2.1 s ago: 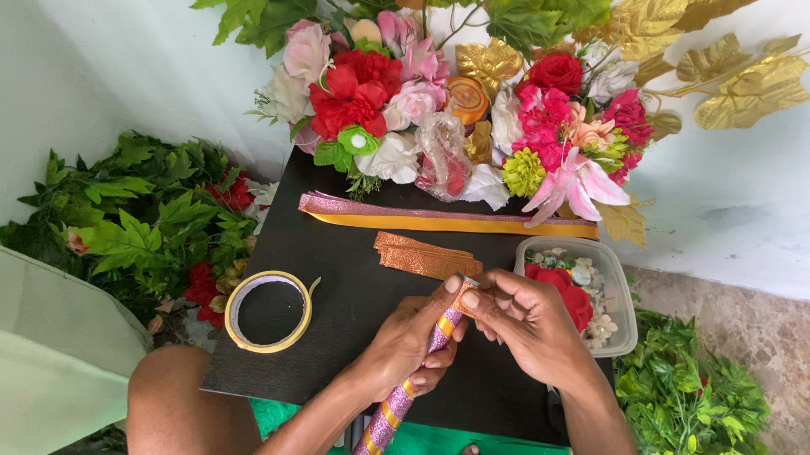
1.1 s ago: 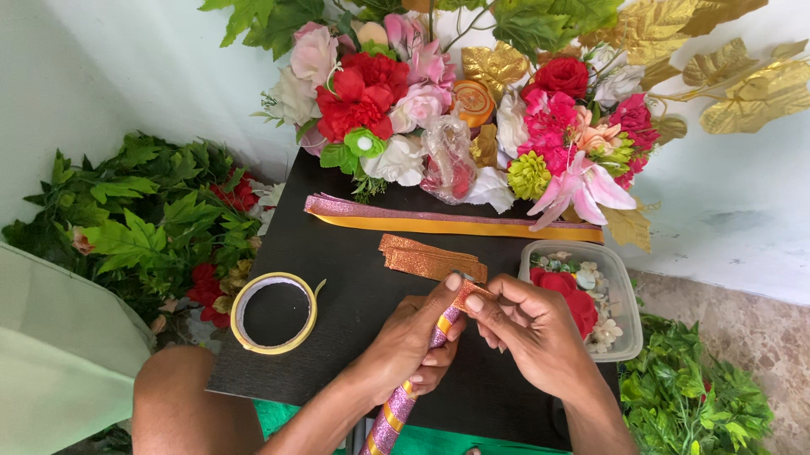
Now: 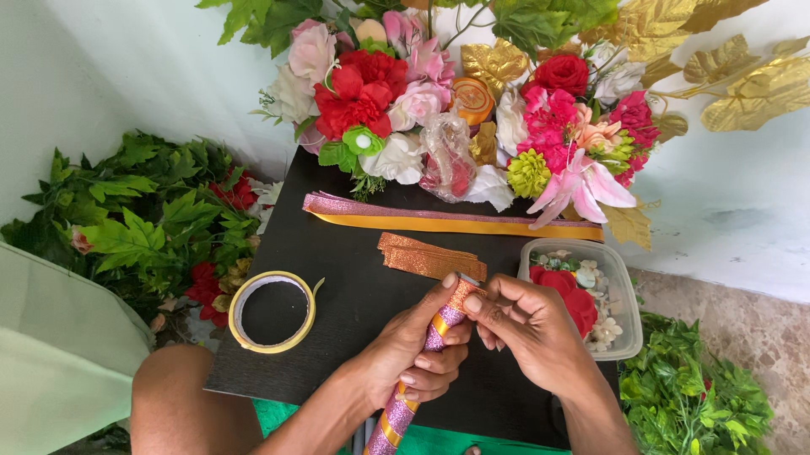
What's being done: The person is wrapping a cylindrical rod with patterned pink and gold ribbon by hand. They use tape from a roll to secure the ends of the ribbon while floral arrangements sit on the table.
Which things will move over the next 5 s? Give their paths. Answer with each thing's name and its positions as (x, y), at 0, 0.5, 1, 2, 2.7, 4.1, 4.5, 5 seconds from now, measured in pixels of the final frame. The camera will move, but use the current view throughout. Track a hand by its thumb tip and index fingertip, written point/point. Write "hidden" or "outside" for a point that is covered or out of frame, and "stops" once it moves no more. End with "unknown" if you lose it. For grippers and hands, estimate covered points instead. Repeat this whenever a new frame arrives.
rod wrapped in pink and gold ribbon: (415, 375) (415, 377) (415, 380) (428, 384) (419, 388) (351, 356) (361, 358) (397, 390)
copper glitter ribbon strip: (463, 292) (460, 295) (460, 298) (477, 292) (476, 290) (404, 246) (417, 252) (463, 291)
left hand: (455, 274)/(445, 339) (450, 274)/(442, 343) (451, 286)/(440, 348) (473, 292)/(471, 347) (471, 303)/(482, 336) (390, 252)/(416, 293) (405, 257)/(423, 300) (454, 295)/(456, 336)
right hand: (469, 302)/(488, 328) (465, 303)/(489, 320) (464, 309)/(454, 308) (485, 296)/(490, 317) (484, 297)/(494, 319) (371, 415)/(369, 418) (361, 419)/(352, 428) (492, 370)/(488, 378)

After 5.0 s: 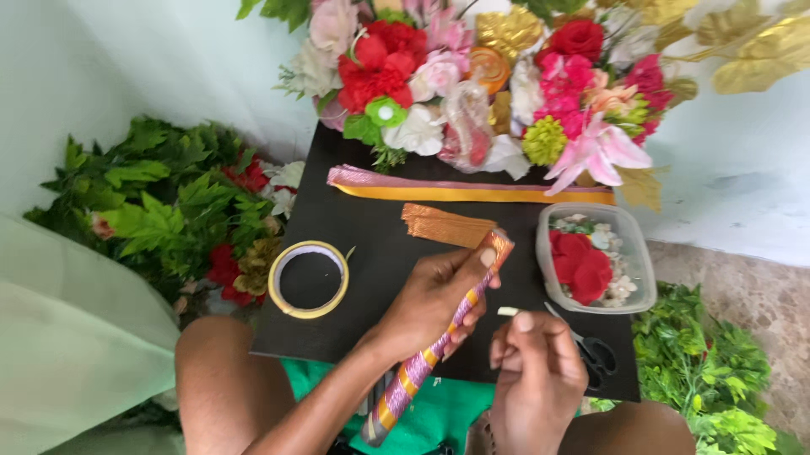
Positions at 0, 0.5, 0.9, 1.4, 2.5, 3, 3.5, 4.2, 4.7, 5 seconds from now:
rod wrapped in pink and gold ribbon: (439, 339) (455, 357) (455, 356) (458, 358) (456, 365) (454, 365) (416, 306) (416, 273) (462, 391) (410, 318)
copper glitter ribbon strip: (497, 246) (517, 267) (517, 267) (521, 270) (525, 280) (528, 286) (402, 200) (342, 196) (352, 319) (360, 418)
small piece of cream tape: (508, 311) (523, 283) (519, 279) (522, 280) (528, 285) (530, 292) (449, 247) (350, 192) hidden hidden
left hand: (490, 250)/(491, 289) (519, 276)/(505, 313) (521, 278)/(509, 318) (524, 284)/(509, 322) (525, 290)/(507, 329) (524, 285)/(520, 331) (384, 198)/(424, 227) (304, 209)/(380, 216) (541, 340)/(541, 379) (442, 228)/(463, 269)
right hand: (523, 321)/(519, 329) (539, 289)/(536, 310) (527, 285)/(526, 296) (532, 283)/(525, 299) (531, 298)/(542, 277) (539, 302)/(524, 326) (500, 334)/(450, 329) (505, 347)/(482, 331) (553, 303)/(526, 332) (459, 258)/(468, 241)

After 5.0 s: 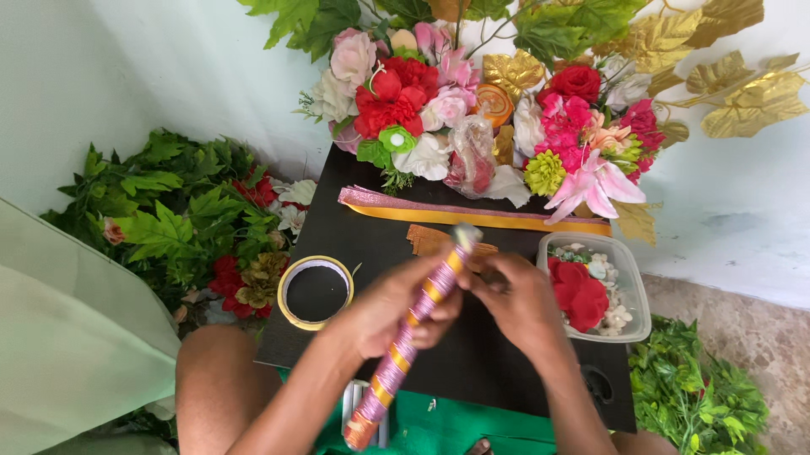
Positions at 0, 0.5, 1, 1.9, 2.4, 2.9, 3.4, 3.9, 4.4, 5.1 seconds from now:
rod wrapped in pink and gold ribbon: (413, 335) (377, 306) (384, 312) (410, 327) (423, 329) (408, 322) (397, 326) (394, 321) (394, 320) (387, 317)
copper glitter ribbon strip: (361, 432) (339, 410) (346, 412) (346, 395) (331, 386) (316, 376) (302, 367) (301, 358) (299, 356) (290, 347)
copper glitter ribbon strip: hidden (440, 242) (447, 245) (514, 300) (493, 295) (494, 297) (491, 309) (489, 307) stops
small piece of cream tape: hidden hidden hidden hidden hidden hidden (301, 365) (298, 357) (298, 353) (288, 346)
left hand: (447, 249)/(465, 290) (397, 209)/(415, 254) (410, 215)/(424, 259) (460, 252)/(470, 295) (477, 270)/(473, 310) (486, 286)/(456, 312) (480, 306)/(455, 304) (480, 309)/(444, 313) (482, 302)/(444, 314) (476, 299)/(447, 311)
right hand: (460, 280)/(469, 264) (445, 261)/(453, 254) (449, 254)/(447, 252) (521, 298)/(521, 288) (499, 299)/(503, 299) (498, 300)/(504, 302) (498, 307)/(499, 296) stops

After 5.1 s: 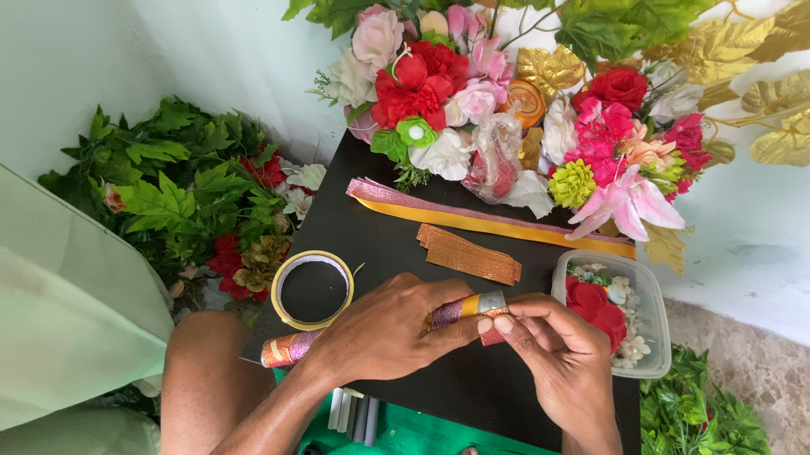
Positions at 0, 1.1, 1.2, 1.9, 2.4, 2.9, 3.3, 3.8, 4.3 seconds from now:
rod wrapped in pink and gold ribbon: (386, 329) (371, 324) (365, 323) (364, 326) (367, 326) (360, 330) (376, 348) stops
copper glitter ribbon strip: (276, 351) (258, 342) (251, 341) (243, 346) (248, 344) (242, 345) (259, 345) (264, 343) (266, 342)
copper glitter ribbon strip: (492, 327) (480, 325) (476, 318) (474, 324) (476, 323) (472, 330) (494, 367) (493, 375) (492, 377)
small piece of cream tape: (273, 350) (258, 340) (251, 338) (243, 343) (248, 341) (243, 342) (262, 342) (268, 339) (270, 338)
small piece of cream tape: hidden (347, 395) (347, 395) (348, 394) (345, 394) (385, 429) (505, 374) (493, 369) (492, 367)
left hand: (487, 321)/(452, 329) (475, 321)/(426, 326) (476, 317)/(425, 326) (464, 327)/(416, 331) (467, 326)/(420, 329) (463, 332)/(419, 337) (492, 370)/(442, 368) (492, 376)/(445, 378) (498, 379)/(446, 380)
right hand: (501, 328)/(504, 314) (517, 325)/(519, 310) (526, 342)/(524, 338) (370, 398)/(366, 399) (366, 396)/(363, 399) (410, 436)/(422, 431) (521, 368)/(526, 372) (494, 364)/(502, 372) (494, 358)/(504, 367)

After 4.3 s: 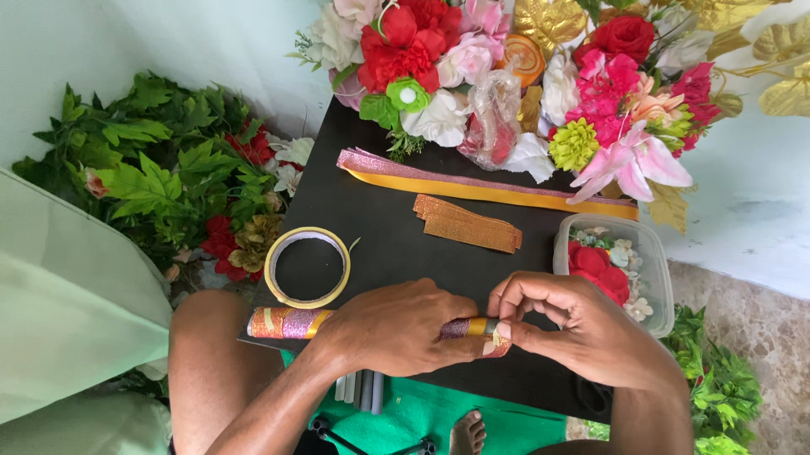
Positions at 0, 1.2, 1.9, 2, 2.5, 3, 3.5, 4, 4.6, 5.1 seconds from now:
rod wrapped in pink and gold ribbon: (380, 326) (382, 329) (382, 327) (381, 327) (387, 322) (425, 316) (441, 335) (444, 338) (448, 345) (453, 351)
copper glitter ribbon strip: (263, 322) (269, 324) (270, 319) (269, 319) (265, 330) (314, 366) (363, 403) (370, 408) (378, 415) (384, 415)
copper glitter ribbon strip: (496, 345) (504, 350) (502, 349) (501, 348) (515, 325) (521, 286) stops
small piece of cream tape: (497, 336) (501, 333) (499, 332) (498, 332) (500, 310) (511, 256) hidden hidden hidden hidden
left hand: (502, 347)/(449, 350) (501, 358)/(451, 356) (499, 347)/(443, 351) (495, 348)/(447, 353) (504, 334)/(498, 315) (509, 271)/(477, 309) (511, 250)/(505, 314) (517, 251)/(508, 312) (515, 257)/(511, 318) (517, 264)/(510, 324)
right hand: (497, 327)/(508, 334) (498, 340)/(513, 335) (498, 346)/(504, 328) (497, 344)/(499, 326) (523, 266)/(490, 267) (520, 290)/(519, 307) (533, 288)/(533, 306) (536, 283)/(533, 303) (535, 286)/(539, 309) (533, 293)/(515, 278)

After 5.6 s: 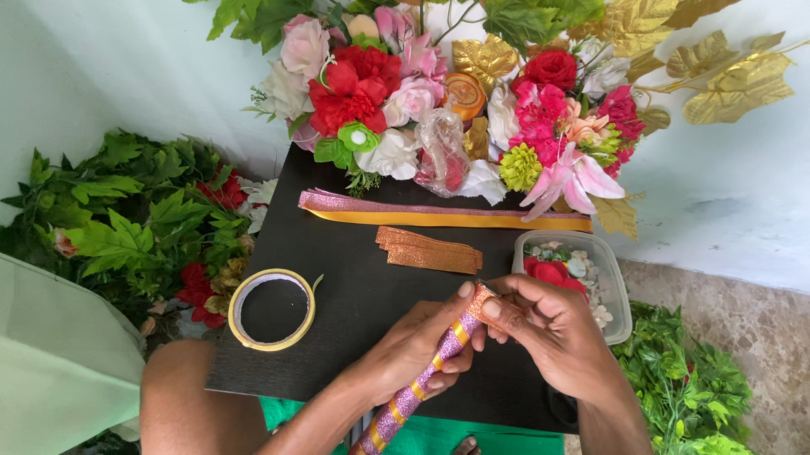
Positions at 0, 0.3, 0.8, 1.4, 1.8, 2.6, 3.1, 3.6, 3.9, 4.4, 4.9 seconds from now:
left hand: (472, 283)/(474, 348) (478, 287)/(467, 346) (473, 286)/(473, 347) (475, 283)/(463, 347) (468, 276)/(460, 343) (463, 278)/(459, 350) (467, 281)/(456, 354) (470, 284)/(459, 344) (464, 275)/(455, 338) (465, 275)/(456, 340) (465, 278)/(459, 344)
right hand: (486, 308)/(483, 316) (484, 309)/(482, 315) (490, 313)/(493, 323) (481, 308)/(498, 332) (488, 307)/(498, 330) (486, 310)/(495, 330) (486, 313)/(479, 318) (478, 304)/(483, 322) stops

